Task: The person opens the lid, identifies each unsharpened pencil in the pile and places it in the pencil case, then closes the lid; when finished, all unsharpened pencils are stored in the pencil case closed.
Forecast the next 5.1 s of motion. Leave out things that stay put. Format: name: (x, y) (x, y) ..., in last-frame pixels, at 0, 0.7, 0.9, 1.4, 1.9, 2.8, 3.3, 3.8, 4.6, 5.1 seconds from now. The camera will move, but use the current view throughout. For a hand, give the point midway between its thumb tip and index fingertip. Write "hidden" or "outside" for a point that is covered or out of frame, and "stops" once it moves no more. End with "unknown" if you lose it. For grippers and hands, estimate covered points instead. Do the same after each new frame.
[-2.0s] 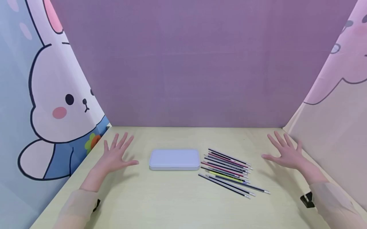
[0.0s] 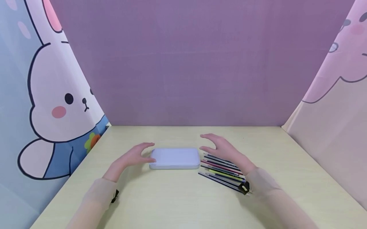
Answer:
right hand: (199, 142) (179, 154) (178, 157) (176, 160) (177, 159) (179, 154) (176, 154) (176, 156) (177, 152) (177, 152)

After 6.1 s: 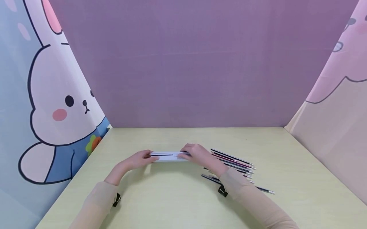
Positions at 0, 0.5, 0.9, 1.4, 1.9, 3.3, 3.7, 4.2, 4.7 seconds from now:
left hand: (155, 158) (154, 158) (153, 158) (154, 163) stops
right hand: (178, 156) (180, 149) (188, 142) (195, 139) (195, 145) (195, 144) (198, 144) (209, 143) (222, 147)

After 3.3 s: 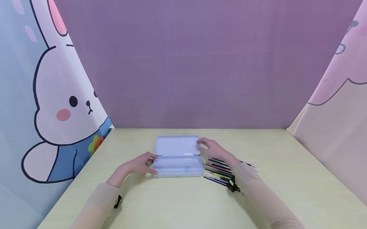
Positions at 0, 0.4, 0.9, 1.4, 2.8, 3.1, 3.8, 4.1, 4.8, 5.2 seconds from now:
dark blue pencil: (233, 160) (233, 160) (233, 160) (233, 160) (233, 160) (231, 162) (232, 159) (233, 154) (218, 151) (206, 151)
right hand: (196, 145) (200, 145) (211, 144) (223, 148) (240, 166) (241, 168) (244, 164) (245, 158) (230, 155) (218, 154)

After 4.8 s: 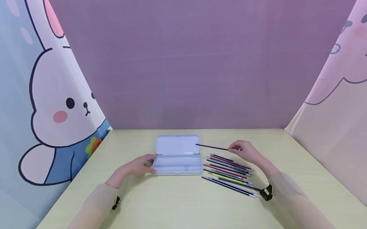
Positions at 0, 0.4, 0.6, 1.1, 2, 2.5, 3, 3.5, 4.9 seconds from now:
dark blue pencil: (217, 148) (206, 148) (200, 149) (188, 151) (178, 156) (176, 158) (177, 160) stops
right hand: (229, 151) (217, 150) (212, 150) (200, 152) (190, 156) (187, 158) (186, 157) (188, 154) (214, 151)

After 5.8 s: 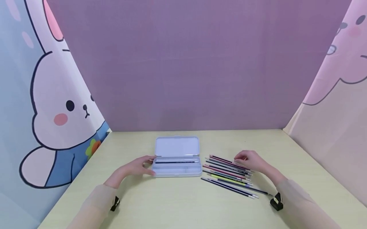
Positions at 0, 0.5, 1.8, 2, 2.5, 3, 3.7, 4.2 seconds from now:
red pencil: (230, 162) (230, 162) (230, 162) (230, 161) (228, 156) (224, 153) (212, 153) (203, 153)
right hand: (234, 161) (237, 165) (239, 167) (241, 166) (239, 158) (235, 156) (223, 155) (214, 155)

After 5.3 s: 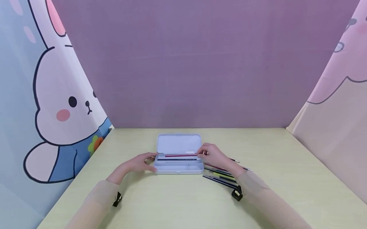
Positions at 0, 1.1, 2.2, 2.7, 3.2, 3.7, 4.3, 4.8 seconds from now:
red pencil: (185, 155) (178, 162) stops
right hand: (196, 156) (188, 162) (187, 161) (187, 159) (191, 155) (196, 151) (207, 149) (217, 152)

